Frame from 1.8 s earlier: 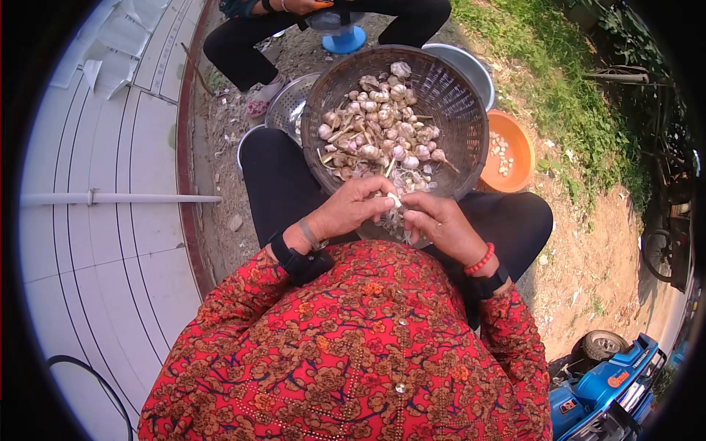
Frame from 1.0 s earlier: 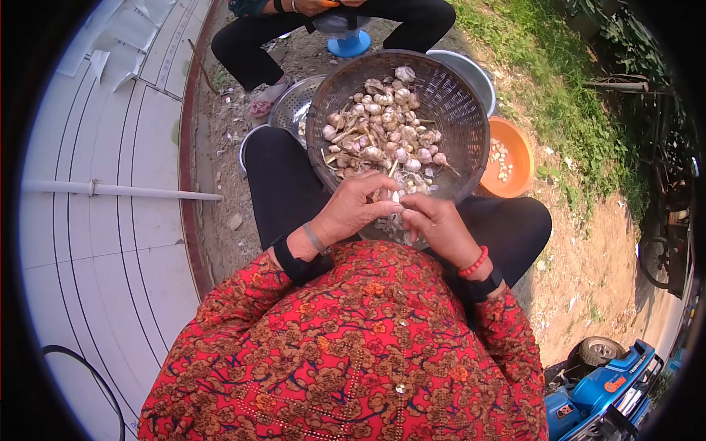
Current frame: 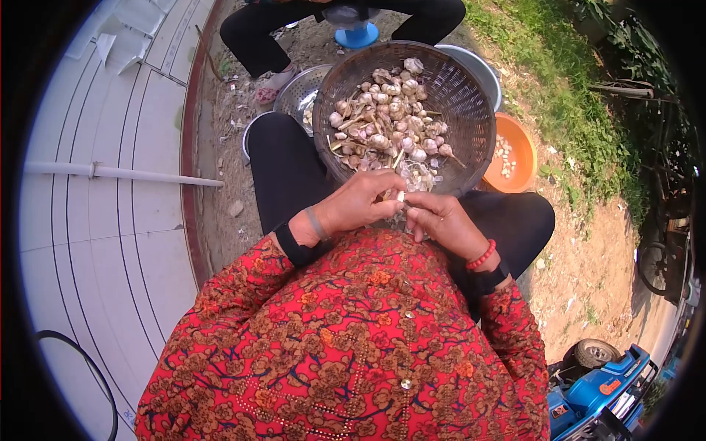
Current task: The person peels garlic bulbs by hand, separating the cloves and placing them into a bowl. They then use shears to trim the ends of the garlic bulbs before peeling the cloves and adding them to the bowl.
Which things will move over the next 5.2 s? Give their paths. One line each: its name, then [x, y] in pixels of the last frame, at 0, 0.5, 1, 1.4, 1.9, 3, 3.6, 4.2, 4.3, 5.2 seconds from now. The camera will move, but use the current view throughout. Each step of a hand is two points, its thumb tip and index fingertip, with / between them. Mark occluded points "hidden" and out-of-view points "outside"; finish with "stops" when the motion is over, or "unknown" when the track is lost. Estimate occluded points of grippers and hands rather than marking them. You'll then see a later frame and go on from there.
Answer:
garlic clove: [400, 196] [395, 198] [387, 186] [390, 188] [392, 194] [396, 199] [396, 202] [396, 205] [395, 204] [417, 188]
small metal knife: hidden hidden hidden hidden [403, 201] [407, 204] hidden hidden hidden [436, 182]
left hand: [400, 207]/[406, 189] [396, 202]/[402, 202] [383, 185]/[387, 190] [387, 187]/[388, 189] [392, 196]/[392, 196] [392, 199]/[394, 197] [394, 203]/[391, 200] [398, 208]/[395, 207] [398, 208]/[396, 208] [404, 187]/[403, 183]
right hand: [412, 212]/[399, 203] [410, 213]/[396, 206] [411, 206]/[397, 196] [417, 216]/[413, 198] [408, 210]/[405, 196] [411, 211]/[410, 200] [409, 214]/[409, 205] [410, 218]/[408, 209] [409, 216]/[407, 208] [419, 188]/[415, 184]

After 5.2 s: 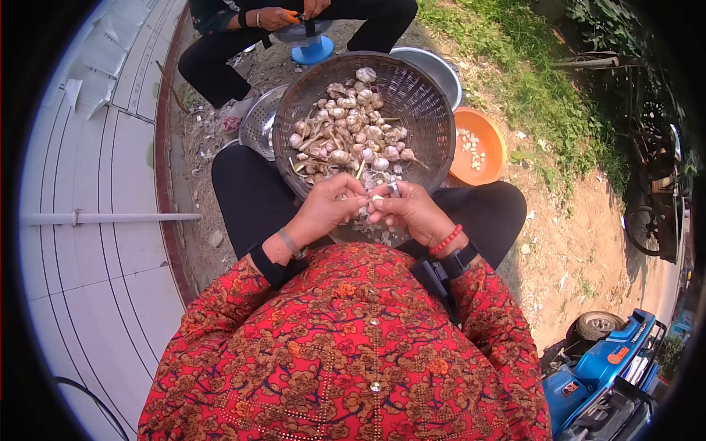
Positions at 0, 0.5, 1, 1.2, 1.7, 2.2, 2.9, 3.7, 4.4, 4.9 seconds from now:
garlic clove: [376, 200] [515, 132] hidden hidden hidden hidden hidden hidden hidden hidden
garlic clove: hidden [344, 191] [354, 185] [353, 187] [349, 202] [356, 208] [365, 219] [360, 207] [365, 219] [366, 224]
small metal knife: [394, 191] [512, 162] hidden hidden hidden hidden hidden hidden hidden hidden
left hand: [363, 201]/[361, 197] [343, 183]/[352, 177] [352, 184]/[361, 175] [352, 190]/[361, 179] [347, 204]/[354, 193] [356, 209]/[363, 202] [362, 217]/[369, 212] [363, 209]/[363, 205] [365, 219]/[366, 214] [364, 223]/[368, 216]
right hand: [377, 200]/[374, 196] [514, 135]/[516, 133] [399, 194]/[399, 164] [377, 212]/[375, 181] [373, 226]/[368, 204] [371, 230]/[372, 216] [374, 231]/[371, 228] [373, 224]/[371, 207] [382, 233]/[383, 223] [382, 233]/[385, 230]

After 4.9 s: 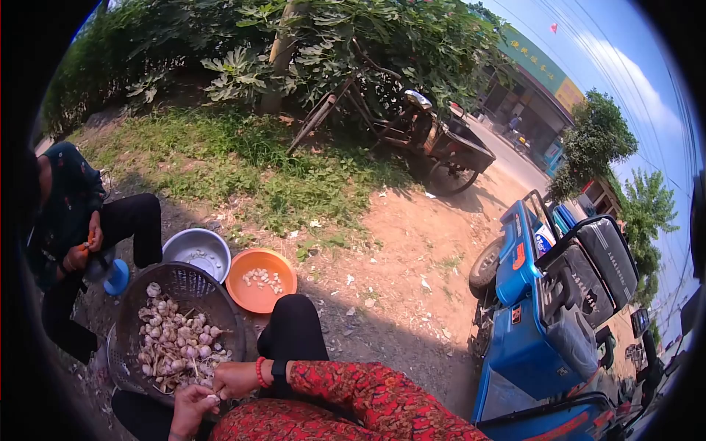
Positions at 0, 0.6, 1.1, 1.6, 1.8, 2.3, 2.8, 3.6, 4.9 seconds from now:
garlic clove: [213, 399] [200, 376] [197, 377] [189, 375] [186, 374] [181, 375] [180, 383] [204, 396] [187, 390]
small metal knife: hidden hidden hidden hidden hidden [189, 377] hidden hidden [215, 389]
left hand: [212, 399]/[210, 393] [199, 377]/[199, 375] [196, 376]/[200, 377] [191, 376]/[190, 370] [189, 377]/[185, 369] [177, 378]/[181, 371] [175, 385]/[179, 376] [204, 399]/[203, 394] [181, 388]/[184, 384]
right hand: [226, 398]/[227, 395] [209, 381]/[211, 378] [203, 382]/[210, 388] [197, 376]/[204, 383] [194, 376]/[200, 382] [191, 380]/[186, 381] [222, 394]/[214, 386] [216, 398]/[214, 394] [219, 391]/[215, 392]

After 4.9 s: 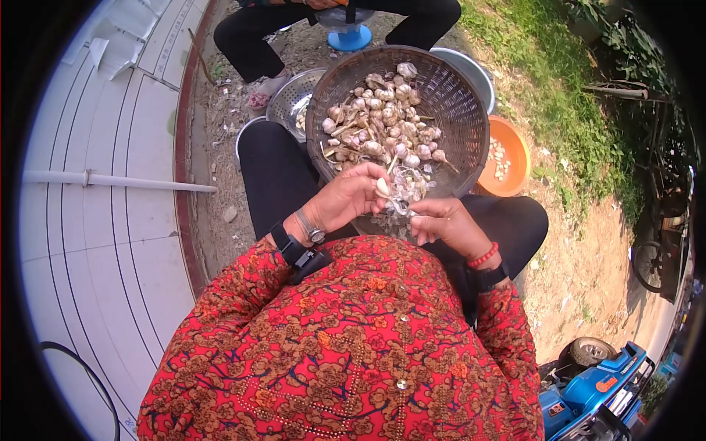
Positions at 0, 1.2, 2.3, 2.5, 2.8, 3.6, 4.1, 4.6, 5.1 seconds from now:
garlic clove: [383, 187] [404, 196] [419, 186] [464, 167] [553, 154] hidden hidden hidden hidden
small metal knife: [410, 213] [421, 189] [434, 180] hidden hidden hidden hidden hidden hidden
left hand: [377, 181]/[385, 179] [396, 191]/[397, 191] [396, 204]/[392, 206] [393, 210]/[387, 210] [393, 205]/[395, 201] [401, 212]/[408, 200] [399, 221]/[403, 210] [399, 224]/[404, 213] [398, 209]/[399, 199]
right hand: [415, 219]/[407, 214] [412, 196]/[409, 193] [422, 186]/[423, 186] [470, 168]/[468, 166] [552, 157]/[549, 157] [429, 216]/[425, 204] [418, 223]/[415, 224] stops

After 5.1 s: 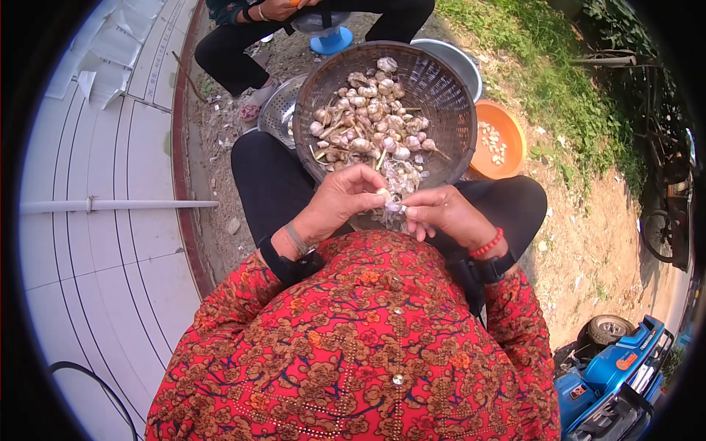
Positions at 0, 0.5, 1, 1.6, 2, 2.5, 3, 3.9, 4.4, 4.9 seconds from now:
garlic clove: [384, 195] [379, 202] [383, 207] [382, 197] [378, 193] [385, 209] [386, 219] [373, 184] [380, 188] [382, 196]
left hand: [382, 199]/[382, 190] [377, 198]/[381, 191] [383, 212]/[385, 205] [381, 202]/[387, 191] [380, 199]/[382, 183] [388, 220]/[397, 194] [387, 229]/[402, 201] [367, 181]/[375, 174] [374, 188]/[378, 181] [381, 196]/[383, 189]
right hand: [410, 211]/[400, 211] [405, 212]/[402, 203] [399, 214]/[393, 211] [402, 206]/[393, 205] [411, 220]/[408, 211] [406, 221]/[401, 206] [406, 226]/[400, 221] [414, 219]/[409, 208] [399, 206]/[390, 196] [402, 205]/[391, 202]

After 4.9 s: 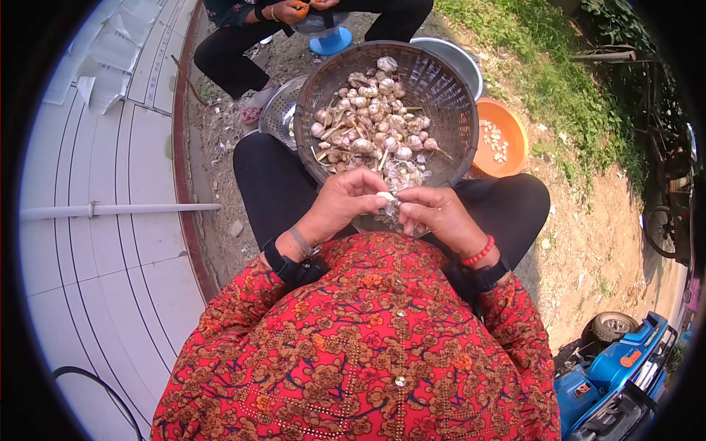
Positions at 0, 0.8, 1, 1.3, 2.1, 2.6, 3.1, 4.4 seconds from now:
garlic clove: [385, 197] [378, 187] [397, 189] [456, 157] hidden hidden hidden hidden
small metal knife: hidden [424, 184] [421, 175] [471, 175] hidden hidden hidden hidden
left hand: [383, 198]/[386, 190] [380, 188]/[380, 182] [400, 192]/[406, 182] [366, 152]/[370, 146] [381, 175]/[383, 170] [356, 154]/[356, 142] [362, 146]/[364, 136] [395, 182]/[400, 177]
right hand: [404, 206]/[393, 203] [406, 197]/[399, 179] [405, 181]/[393, 174] [463, 152]/[455, 146] [449, 159]/[448, 148] [418, 165]/[415, 167] [398, 182]/[393, 179] [436, 213]/[428, 211]

